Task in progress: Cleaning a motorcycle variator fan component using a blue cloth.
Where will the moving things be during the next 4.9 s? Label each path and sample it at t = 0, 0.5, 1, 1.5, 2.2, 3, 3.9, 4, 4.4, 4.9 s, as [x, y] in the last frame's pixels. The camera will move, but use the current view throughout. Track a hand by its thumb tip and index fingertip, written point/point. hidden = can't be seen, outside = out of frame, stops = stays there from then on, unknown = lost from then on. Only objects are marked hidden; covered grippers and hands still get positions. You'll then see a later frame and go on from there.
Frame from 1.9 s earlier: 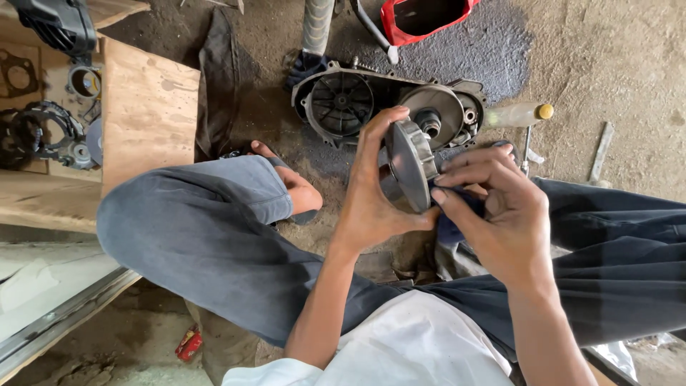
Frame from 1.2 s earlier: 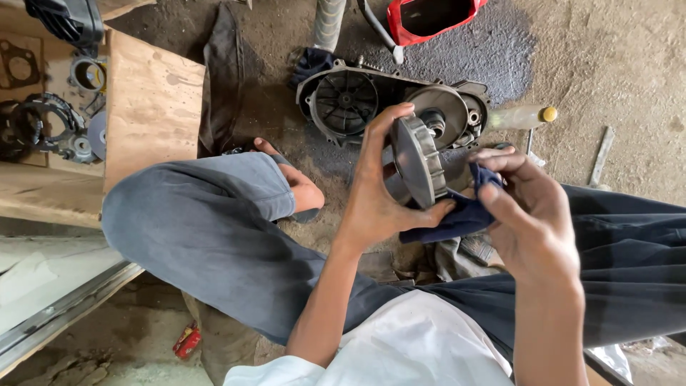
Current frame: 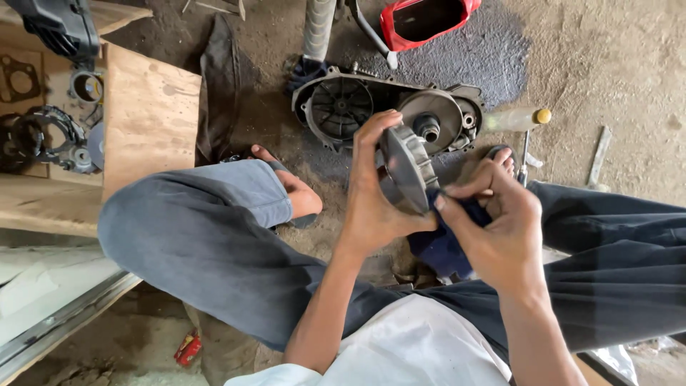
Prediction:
round finned metal variator fan: [408, 168] [409, 171] [405, 170] [408, 171] [405, 166] [392, 165] [410, 179] [413, 180] [415, 184] [419, 187]
dark blue cloth: [444, 240] [445, 241] [455, 223] [454, 206] [440, 193] [442, 203] [466, 203] [468, 208] [475, 217] [471, 216]
left hand: [436, 211]/[399, 120] [439, 212]/[396, 124] [434, 216]/[395, 120] [437, 218]/[402, 122] [438, 210]/[389, 117] [430, 202]/[370, 117] [435, 221]/[408, 133] [435, 222]/[409, 131] [439, 228]/[414, 136] [439, 232]/[417, 137]
right hand: [441, 208]/[459, 204] [444, 210]/[463, 207] [433, 195]/[449, 189] [423, 181]/[449, 181] [449, 132]/[463, 138] [449, 163]/[465, 160] [440, 206]/[455, 197] [447, 200]/[464, 191] [454, 211]/[465, 196] [461, 195]/[480, 186]

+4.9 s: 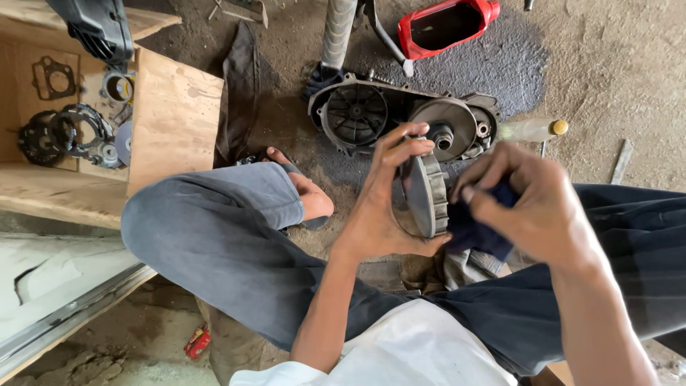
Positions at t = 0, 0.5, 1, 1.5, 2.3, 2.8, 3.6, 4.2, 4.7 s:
round finned metal variator fan: [428, 194] [428, 194] [436, 174] [427, 177] [433, 179] [427, 183] [417, 174] stops
dark blue cloth: [479, 224] [477, 220] [480, 214] [477, 236] [471, 223] [473, 236] [462, 233] [454, 236] [456, 221]
left hand: [446, 239]/[427, 145] [444, 237]/[432, 148] [450, 234]/[425, 123] [445, 227]/[420, 126] [443, 229]/[430, 127] [437, 237]/[426, 133] [430, 226]/[412, 124] [435, 217]/[405, 122] [443, 220]/[412, 122]
right hand: [469, 203]/[489, 195] [457, 221]/[464, 208] [453, 210]/[474, 201] [474, 223]/[484, 206] [464, 217]/[482, 212] [451, 231]/[463, 219] [437, 216]/[450, 206] [452, 217]/[465, 203] [451, 196]/[470, 198]

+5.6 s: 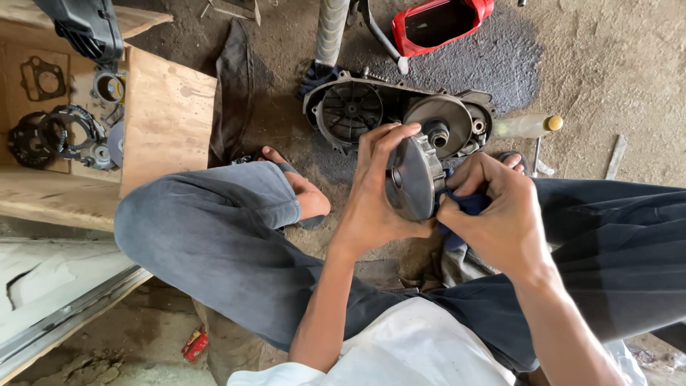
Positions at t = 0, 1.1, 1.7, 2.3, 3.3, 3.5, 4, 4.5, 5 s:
dark blue cloth: [464, 208] [476, 212] [454, 221] [440, 233] [449, 224] [451, 223] [442, 220] [445, 208] [468, 211]
left hand: [429, 222]/[416, 128] [437, 231]/[423, 134] [436, 224]/[421, 136] [435, 220]/[411, 132] [451, 226]/[410, 128] [454, 230]/[415, 137] [447, 216]/[407, 130] [452, 233]/[418, 135] [462, 236]/[413, 144]
right hand: [445, 207]/[470, 204] [478, 189]/[496, 175] [445, 194]/[463, 185] [443, 195]/[463, 197] [444, 198]/[462, 176] [443, 190]/[458, 189] [429, 194]/[443, 195] [427, 163]/[443, 161] [479, 161]/[485, 140]

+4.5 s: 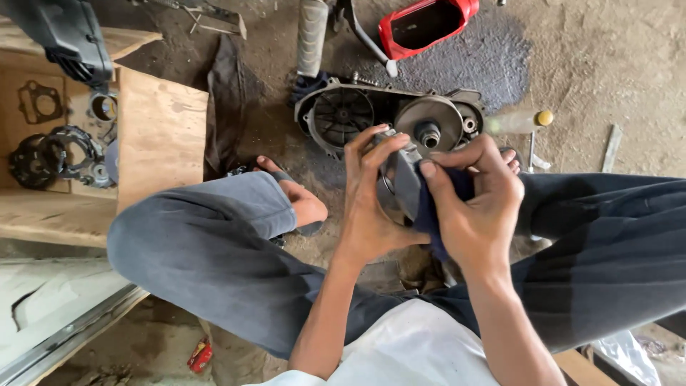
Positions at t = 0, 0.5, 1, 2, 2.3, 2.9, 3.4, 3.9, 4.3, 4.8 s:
round finned metal variator fan: [405, 177] [411, 188] [387, 174] [378, 168] [377, 172] [385, 173] [384, 166] [388, 167] [390, 174] [402, 182]
dark blue cloth: [436, 209] [460, 211] [426, 224] [418, 207] [437, 217] [421, 219] [418, 216] [416, 207] [488, 218] [453, 213]
left hand: [446, 234]/[404, 139] [454, 237]/[398, 149] [418, 194]/[382, 154] [425, 189]/[366, 141] [423, 194]/[355, 146] [428, 186]/[380, 143] [415, 188]/[376, 139] [418, 191]/[382, 144] [429, 204]/[369, 137] [425, 222]/[395, 140]
right hand: [416, 166]/[432, 162] [468, 161]/[473, 140] [414, 209]/[431, 199] [425, 176]/[437, 183] [453, 171]/[467, 164] [419, 189]/[429, 187] [425, 185]/[432, 184] [431, 163]/[442, 163] [504, 202]/[507, 197] [438, 219]/[450, 206]

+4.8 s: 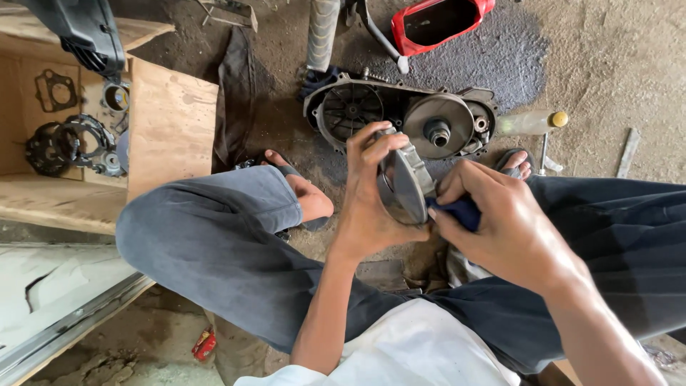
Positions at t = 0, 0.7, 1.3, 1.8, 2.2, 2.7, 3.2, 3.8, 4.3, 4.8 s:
round finned metal variator fan: [408, 180] [401, 174] [402, 175] [394, 171] [410, 181] [425, 173] [412, 172] [414, 178] [429, 193] [419, 187]
dark blue cloth: [459, 213] [451, 221] [458, 231] [432, 225] [465, 250] [453, 241] [444, 239] [466, 205] [471, 176] [475, 170]
left hand: [430, 222]/[402, 138] [437, 220]/[390, 134] [444, 217]/[387, 143] [434, 197]/[386, 151] [453, 209]/[379, 136] [442, 241]/[406, 130] [438, 220]/[398, 125] [445, 230]/[409, 127] [441, 250]/[432, 142] [441, 233]/[417, 139]
right hand: [443, 219]/[456, 206] [426, 218]/[444, 209] [469, 202]/[495, 200] [432, 196]/[457, 201] [479, 220]/[488, 212] [452, 209]/[474, 204] [440, 224]/[459, 217] [442, 204]/[440, 182] [473, 192]/[467, 169] [460, 215]/[457, 195]

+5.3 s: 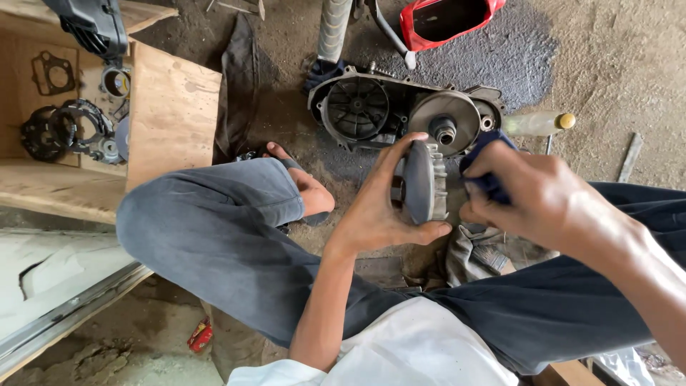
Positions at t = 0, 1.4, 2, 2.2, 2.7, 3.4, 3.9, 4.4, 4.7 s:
round finned metal variator fan: [424, 183] [426, 186] [418, 181] [418, 177] stops
dark blue cloth: [487, 166] [470, 213] [480, 212] [459, 224] [477, 192] [444, 206] [463, 192] [445, 179] [444, 181]
left hand: [440, 231]/[425, 138] [441, 235]/[430, 134] [437, 229]/[415, 128] [431, 232]/[418, 128] [434, 221]/[408, 124] [425, 223]/[408, 128] [433, 221]/[406, 123] [431, 222]/[414, 129] [431, 225]/[411, 127]
right hand: [476, 201]/[480, 175] [458, 219]/[467, 203] [482, 206]/[507, 198] [441, 224]/[452, 207] [501, 165]/[528, 160] [445, 210]/[441, 189] [490, 192]/[488, 165] [438, 206]/[445, 191] [452, 190]/[466, 178]

